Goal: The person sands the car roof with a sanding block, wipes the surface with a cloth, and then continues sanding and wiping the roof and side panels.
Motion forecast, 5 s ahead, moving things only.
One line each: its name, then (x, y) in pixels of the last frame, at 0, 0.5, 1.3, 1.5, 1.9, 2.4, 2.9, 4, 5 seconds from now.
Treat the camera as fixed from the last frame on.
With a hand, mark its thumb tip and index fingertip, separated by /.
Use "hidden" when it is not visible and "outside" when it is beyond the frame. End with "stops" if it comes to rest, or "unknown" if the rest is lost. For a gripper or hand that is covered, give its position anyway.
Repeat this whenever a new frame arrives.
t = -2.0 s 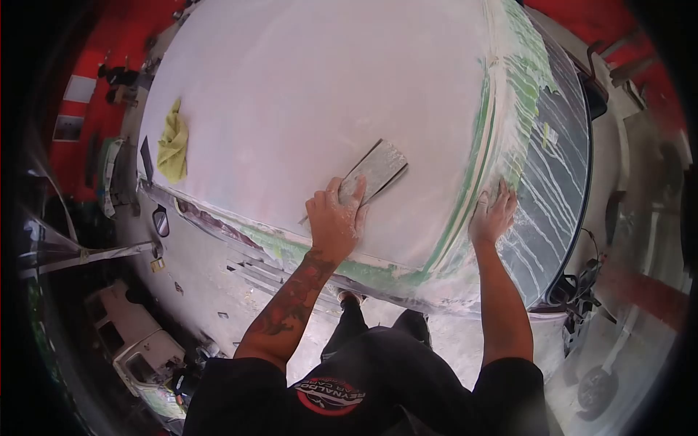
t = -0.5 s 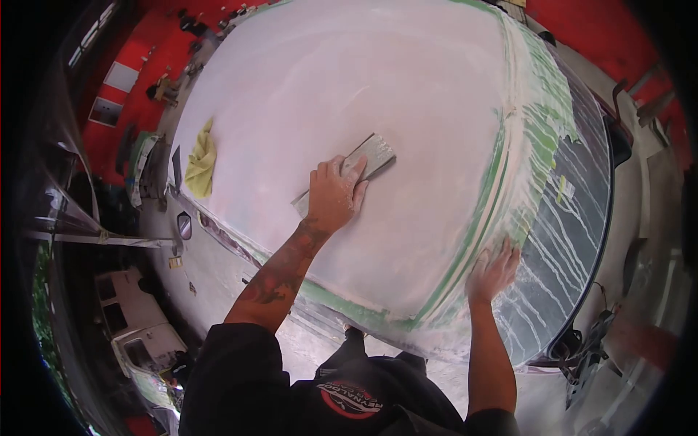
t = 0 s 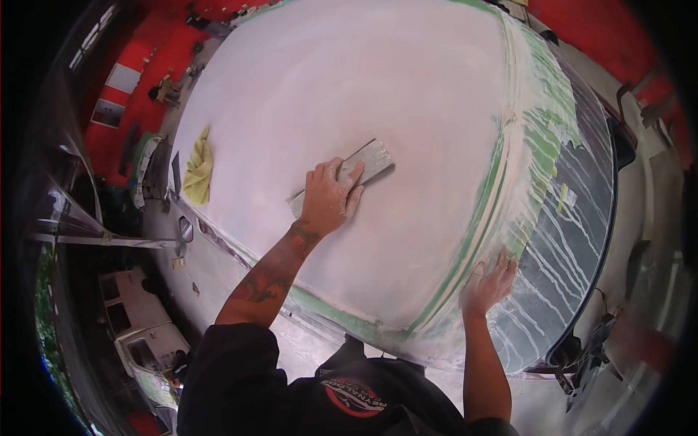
gray rectangular sanding block: (341, 178) (357, 157) (333, 73) (334, 110) (335, 126) (359, 114) (372, 96) (408, 145) (416, 122)
left hand: (357, 185)/(359, 160) (368, 170)/(376, 144) (342, 78)/(338, 62) (339, 116)/(343, 94) (343, 135)/(348, 110) (369, 122)/(372, 98) (384, 102)/(386, 79) (413, 154)/(421, 127) (420, 136)/(442, 119)

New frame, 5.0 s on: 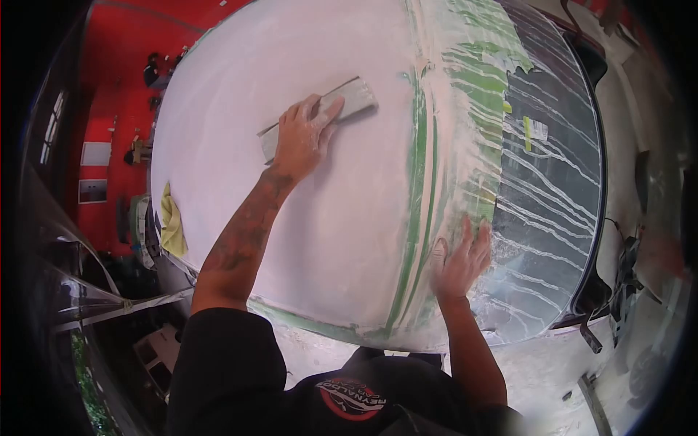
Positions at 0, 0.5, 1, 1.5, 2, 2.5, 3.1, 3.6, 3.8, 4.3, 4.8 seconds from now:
gray rectangular sanding block: (317, 117) (306, 103) (297, 104) (294, 118) (286, 111) (272, 107) (259, 152) (258, 148) (264, 84) (294, 129) (322, 133)
left hand: (330, 128)/(343, 101) (312, 116)/(326, 93) (307, 114)/(315, 92) (300, 131)/(310, 107) (297, 122)/(303, 98) (284, 115)/(285, 93) (266, 168)/(269, 143) (265, 165)/(268, 139) (272, 88)/(274, 68) (302, 143)/(309, 115) (334, 142)/(334, 115)

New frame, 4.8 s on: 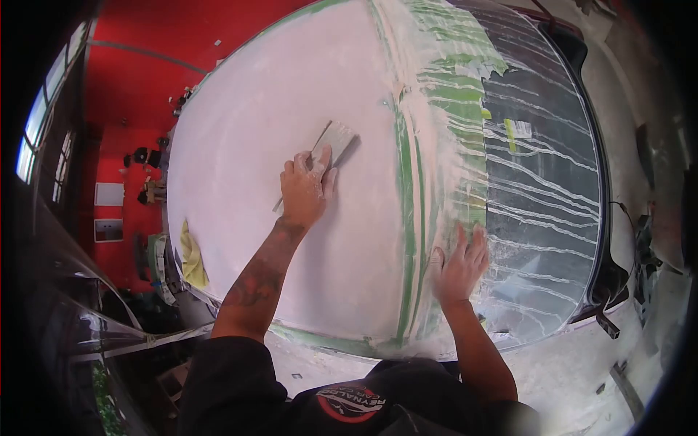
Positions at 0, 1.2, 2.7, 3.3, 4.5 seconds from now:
gray rectangular sanding block: (318, 166) (293, 169) (257, 213) (239, 227) (276, 250)
left hand: (330, 173)/(327, 148) (309, 166)/(297, 148) (269, 208)/(257, 192) (248, 222)/(235, 210) (287, 258)/(273, 237)

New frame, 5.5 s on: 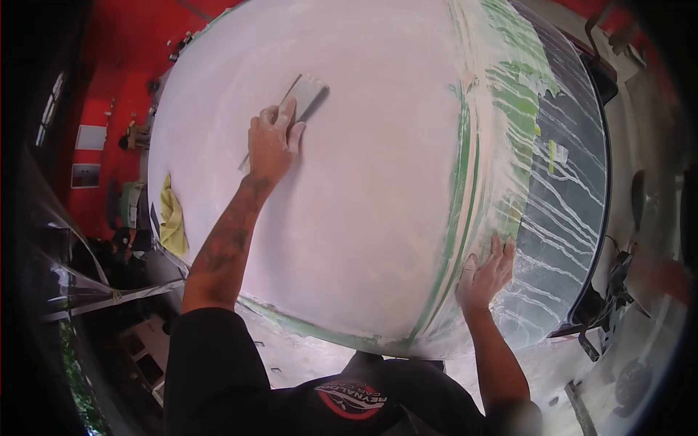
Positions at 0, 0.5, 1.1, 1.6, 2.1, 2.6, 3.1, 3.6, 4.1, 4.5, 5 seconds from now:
gray rectangular sanding block: (285, 124) (289, 82) (299, 120) (294, 117) (329, 215) (301, 219) (291, 210) (282, 232) (289, 244) (368, 241) (336, 208)
left hand: (298, 127)/(292, 101) (305, 79)/(299, 59) (314, 120)/(304, 96) (308, 121)/(292, 101) (251, 254)/(230, 238) (190, 249)/(180, 237) (202, 245)/(188, 230) stops
right hand: (473, 258)/(498, 237) (472, 256)/(497, 236) (471, 258)/(497, 236) (471, 254)/(496, 234) (446, 256)/(475, 232) (296, 244)/(298, 224) (285, 233)/(283, 213) (276, 250)/(273, 234) (284, 262)/(280, 249) (350, 260)/(361, 243) (327, 236)/(331, 216)

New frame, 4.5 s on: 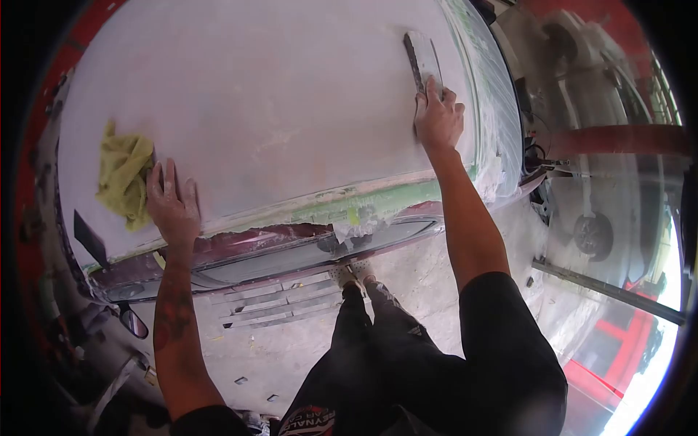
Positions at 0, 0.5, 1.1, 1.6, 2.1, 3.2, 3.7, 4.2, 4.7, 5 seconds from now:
gray rectangular sanding block: (429, 80) (401, 56) (400, 62) (317, 94) (280, 101) (362, 20) (403, 47) (433, 73) (446, 88) (435, 92)
left hand: (186, 181)/(170, 159) (184, 184)/(168, 160) (190, 184)/(167, 162) (180, 189)/(159, 160) (178, 188)/(160, 160) (176, 189)/(160, 163) (175, 187)/(162, 160) stops
right hand: (419, 100)/(429, 78) (399, 79)/(402, 60) (399, 82)/(406, 64) (328, 122)/(321, 95) (293, 127)/(278, 104) (341, 41)/(340, 21) (394, 62)/(400, 45) (419, 94)/(427, 74) (435, 103)/(449, 88) (431, 112)/(441, 93)

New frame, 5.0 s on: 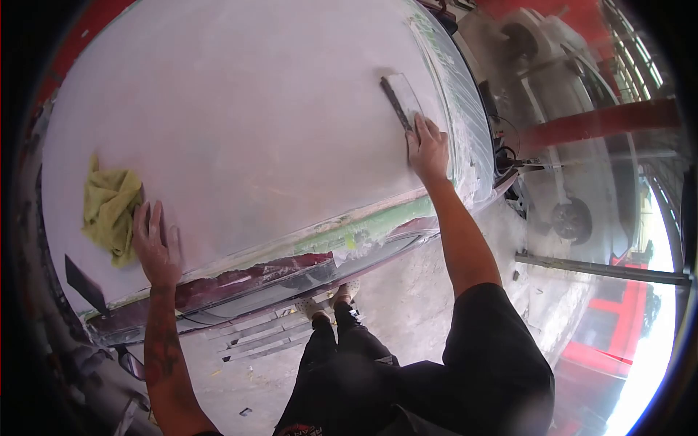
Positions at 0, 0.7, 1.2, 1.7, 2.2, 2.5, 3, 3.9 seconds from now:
gray rectangular sanding block: (411, 116) (408, 98) (400, 83) (351, 72) (314, 45) (295, 34) (277, 50) (243, 113)
right hand: (409, 135)/(417, 117) (406, 118)/(413, 98) (398, 105)/(400, 85) (352, 97)/(350, 72) (310, 71)/(307, 48) (297, 50)/(295, 30) (285, 67)/(277, 48) (250, 136)/(235, 109)

